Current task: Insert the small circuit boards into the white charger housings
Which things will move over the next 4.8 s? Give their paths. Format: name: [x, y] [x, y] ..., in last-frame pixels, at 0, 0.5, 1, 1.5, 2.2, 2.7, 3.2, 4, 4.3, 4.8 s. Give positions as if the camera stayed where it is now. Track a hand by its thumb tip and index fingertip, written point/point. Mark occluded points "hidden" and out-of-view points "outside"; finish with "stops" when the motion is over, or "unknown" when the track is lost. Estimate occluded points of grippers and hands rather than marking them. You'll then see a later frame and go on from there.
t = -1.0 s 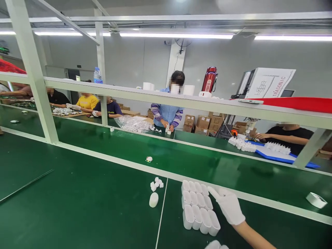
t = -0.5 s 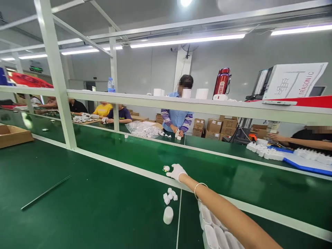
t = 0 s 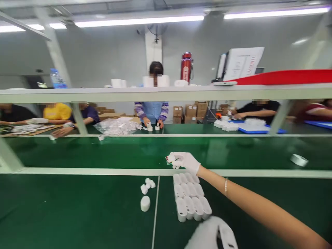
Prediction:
small circuit board with white pad: [170, 159] [235, 213] [241, 233] [241, 246] outside [224, 242] [225, 247] outside outside outside
white charger housing: [226, 237] [220, 229] [230, 243] [227, 241] [224, 238] [224, 238] [231, 245] outside outside outside
left hand: outside/[241, 243] [227, 237]/[218, 216] [234, 247]/outside unknown
right hand: [172, 158]/[171, 153] [245, 229]/[227, 199] outside/[241, 220] outside/[245, 235] outside outside/[223, 225] outside outside outside outside/[221, 239]

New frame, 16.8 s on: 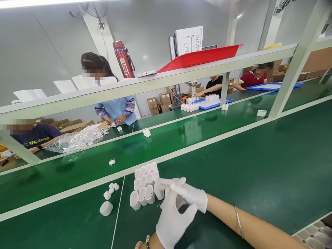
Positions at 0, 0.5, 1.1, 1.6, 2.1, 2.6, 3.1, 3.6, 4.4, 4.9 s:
small circuit board with white pad: [112, 162] [112, 162] [112, 162] [112, 162] [79, 175] [60, 202] [73, 203] [100, 199] [104, 208] [110, 222]
white charger housing: [135, 200] [135, 200] [139, 198] [139, 200] [133, 200] [118, 203] [112, 213] [115, 210] [112, 213] [115, 226]
right hand: [170, 186]/[157, 183] [168, 194]/[171, 189] [162, 198]/[167, 198] [145, 171]/[151, 172] [107, 157]/[109, 154] [133, 186]/[127, 172] [131, 218]/[124, 202] [137, 212]/[135, 214] [123, 240]/[129, 207] [131, 228]/[133, 228]

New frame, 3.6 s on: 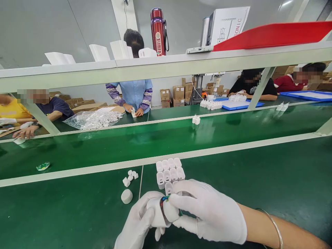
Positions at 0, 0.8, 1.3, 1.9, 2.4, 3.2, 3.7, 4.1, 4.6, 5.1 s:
small circuit board with white pad: [170, 209] [165, 217] [168, 234] [167, 232] [181, 151] hidden hidden hidden hidden hidden
white charger housing: [158, 212] [164, 221] [168, 238] [170, 235] [182, 155] [251, 139] stops
left hand: [154, 204]/[165, 199] [178, 239]/[173, 208] outside/[174, 243] outside/[177, 241] [159, 198]/[154, 184] [160, 194]/[155, 184] [161, 195]/[159, 181] [160, 195]/[159, 182] [189, 214]/[185, 210] [218, 217]/[216, 225]
right hand: [179, 217]/[177, 219] [163, 248]/[165, 207] [167, 232]/[168, 232] [166, 217]/[168, 227] [178, 157]/[185, 159] [189, 149]/[192, 152] [186, 153]/[189, 153] [186, 153]/[189, 154] [183, 160]/[181, 180] [185, 166]/[184, 188]

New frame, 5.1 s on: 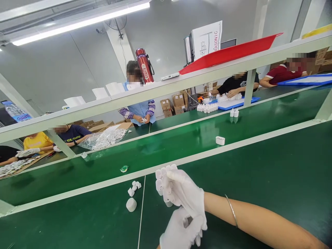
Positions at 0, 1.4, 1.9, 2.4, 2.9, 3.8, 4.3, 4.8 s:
small circuit board with white pad: [124, 169] [126, 167] [132, 203] [138, 201] [141, 201] [141, 207] [135, 227] [148, 232]
white charger housing: hidden [147, 195] [150, 204] [152, 206] [152, 207] [154, 213] [149, 229] [156, 233]
left hand: [203, 213]/[205, 221] [150, 202]/[147, 188] [151, 207]/[148, 194] [153, 211]/[150, 194] [153, 211]/[150, 195] [158, 219]/[147, 193] unknown
right hand: [167, 171]/[168, 189] [127, 166]/[129, 164] [159, 206]/[155, 196] [159, 208]/[160, 213] [162, 210]/[160, 212] [158, 229]/[155, 203] outside/[143, 236] outside/[151, 210]

